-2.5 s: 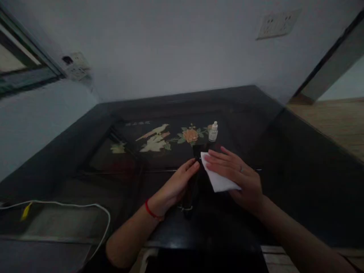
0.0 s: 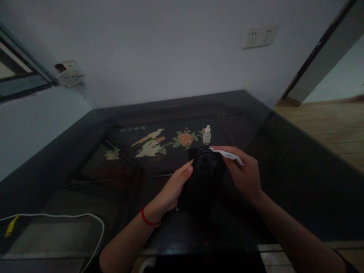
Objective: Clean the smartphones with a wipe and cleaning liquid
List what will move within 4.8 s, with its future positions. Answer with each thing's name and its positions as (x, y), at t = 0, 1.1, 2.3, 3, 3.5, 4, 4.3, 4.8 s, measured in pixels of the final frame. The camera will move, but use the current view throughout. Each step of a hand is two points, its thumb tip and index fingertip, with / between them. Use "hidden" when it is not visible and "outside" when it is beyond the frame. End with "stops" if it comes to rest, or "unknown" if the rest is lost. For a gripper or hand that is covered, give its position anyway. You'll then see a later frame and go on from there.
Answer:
black phone case: (201, 184) (189, 182) hidden (195, 174) (189, 168) (191, 171) (186, 166) (188, 168)
white folded wipe: (228, 155) (226, 148) (206, 170) (197, 183) (198, 199) (196, 183) (202, 177) (200, 178)
right hand: (223, 156)/(212, 149) (225, 152)/(219, 138) (209, 177)/(196, 167) (202, 188)/(187, 182) (202, 203)/(186, 197) (201, 188)/(187, 181) (204, 188)/(191, 178) (201, 193)/(188, 182)

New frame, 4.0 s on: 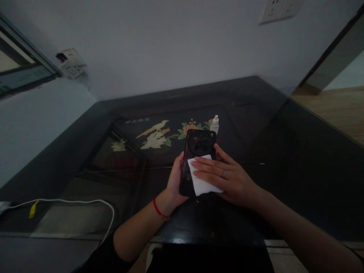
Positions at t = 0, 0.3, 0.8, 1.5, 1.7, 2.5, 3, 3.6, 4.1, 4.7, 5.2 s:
black phone case: (197, 163) (192, 159) (194, 160) (189, 157) (194, 162) (205, 179) (205, 174) (206, 174) (202, 174) (197, 164) (197, 166)
white folded wipe: (204, 176) (210, 170) (207, 171) (210, 194) (207, 175) (212, 163) (234, 156) (212, 172) (232, 160) (212, 171) (207, 174)
left hand: (186, 153)/(202, 156) (179, 150)/(200, 148) (181, 151)/(203, 150) (175, 147)/(196, 142) (182, 152)/(201, 150) (199, 159)/(209, 157) (195, 157)/(214, 158) (195, 157)/(209, 157) (194, 157)/(213, 156) (186, 153)/(203, 150) (186, 154)/(205, 156)
right hand: (208, 181)/(193, 174) (212, 182)/(198, 172) (209, 187)/(195, 175) (218, 215)/(199, 193) (214, 184)/(199, 172) (215, 174)/(201, 162) (236, 164)/(224, 148) (219, 179)/(201, 173) (231, 175)/(218, 153) (217, 180)/(201, 167) (210, 179)/(196, 173)

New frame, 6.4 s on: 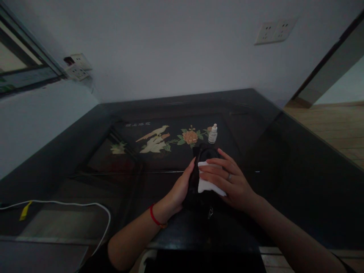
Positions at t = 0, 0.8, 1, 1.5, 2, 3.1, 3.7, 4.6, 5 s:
black phone case: (201, 180) (177, 159) (178, 162) (178, 164) (173, 161) stops
dark blue smartphone: hidden (207, 169) (207, 169) (207, 169) (207, 169) (209, 179) (211, 179) (208, 174) (209, 175)
white folded wipe: (209, 180) (222, 154) (223, 150) (223, 149) (217, 157) (217, 155) (221, 161) (218, 172) (213, 176)
left hand: (196, 161)/(205, 160) (185, 153)/(171, 136) (186, 154)/(172, 138) (189, 155)/(177, 141) (196, 160)/(190, 147) (204, 162)/(207, 150) (204, 163)/(208, 152) (194, 157)/(203, 149) (194, 155)/(207, 151)
right hand: (211, 182)/(198, 176) (224, 154)/(215, 153) (224, 151)/(217, 151) (223, 147)/(217, 150) (220, 150)/(215, 152) (218, 161)/(210, 148) (221, 161)/(213, 149) (215, 172)/(205, 160) (213, 175)/(200, 165)

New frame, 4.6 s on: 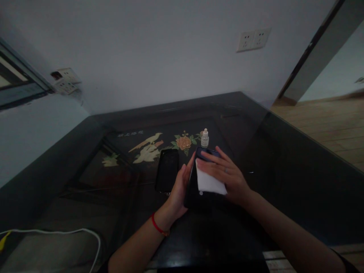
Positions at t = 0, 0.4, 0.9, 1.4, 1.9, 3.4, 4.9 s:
dark blue smartphone: (202, 180) (203, 181) (199, 179) (198, 178) (197, 176) (194, 167) (200, 173)
white folded wipe: (210, 177) (206, 182) (206, 179) (210, 170) (223, 160) (192, 217) (196, 208)
left hand: (187, 164)/(196, 155) (187, 162)/(199, 157) (182, 161)/(195, 154) (180, 160)/(192, 153) (180, 158)/(192, 151) (177, 160)/(189, 150) (185, 166)/(194, 153)
right hand: (208, 178)/(197, 167) (206, 181)/(192, 172) (206, 179)/(192, 171) (211, 171)/(198, 164) (222, 161)/(209, 149) (195, 209)/(180, 205) (198, 202)/(183, 197)

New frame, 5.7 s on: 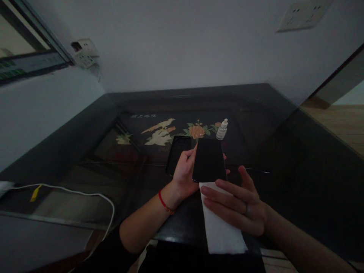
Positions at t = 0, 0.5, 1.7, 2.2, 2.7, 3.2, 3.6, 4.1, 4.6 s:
dark blue smartphone: (209, 160) (203, 157) (205, 164) (212, 171) (216, 173) (219, 185) (217, 179) (216, 180) (213, 171)
white folded wipe: (222, 220) (219, 198) (228, 188) (251, 153) (260, 145) (234, 150) (220, 168) (235, 153) (242, 141)
left hand: (197, 150)/(216, 144) (191, 148)/(207, 140) (194, 149)/(220, 151) (200, 151)/(224, 153) (203, 152)/(231, 157) (213, 162)/(226, 158) (206, 155)/(227, 164) (211, 158)/(224, 157) (207, 153)/(208, 146)
right hand: (215, 203)/(202, 203) (220, 188)/(204, 187) (226, 184)/(219, 170) (242, 159)/(241, 138) (251, 150)/(236, 142) (232, 152)/(220, 152) (221, 172)/(209, 161) (233, 156)/(222, 149) (238, 142)/(232, 145)

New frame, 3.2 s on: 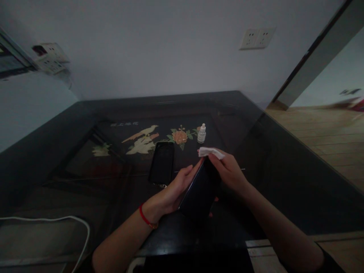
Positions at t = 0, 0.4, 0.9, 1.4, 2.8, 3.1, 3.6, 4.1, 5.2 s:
dark blue smartphone: (200, 187) (198, 181) (197, 182) (194, 174) (193, 181) (193, 179) (189, 172) (184, 170) (190, 166)
white folded wipe: (210, 152) (200, 171) (212, 155) (218, 143) (205, 158) (206, 157) (192, 179) (209, 163) (184, 197)
left hand: (193, 165)/(206, 161) (186, 160)/(206, 165) (191, 161)/(204, 159) (188, 157)/(189, 151) (182, 157)/(202, 156) (183, 157)/(202, 156) (171, 153)/(199, 156) (165, 151)/(196, 150) (166, 151)/(203, 157)
right hand: (209, 155)/(199, 155) (200, 174)/(189, 164) (210, 157)/(201, 153) (214, 144)/(210, 148) (208, 161)/(198, 149) (208, 162)/(197, 148) (196, 178)/(182, 170) (207, 171)/(200, 153) (186, 209)/(174, 187)

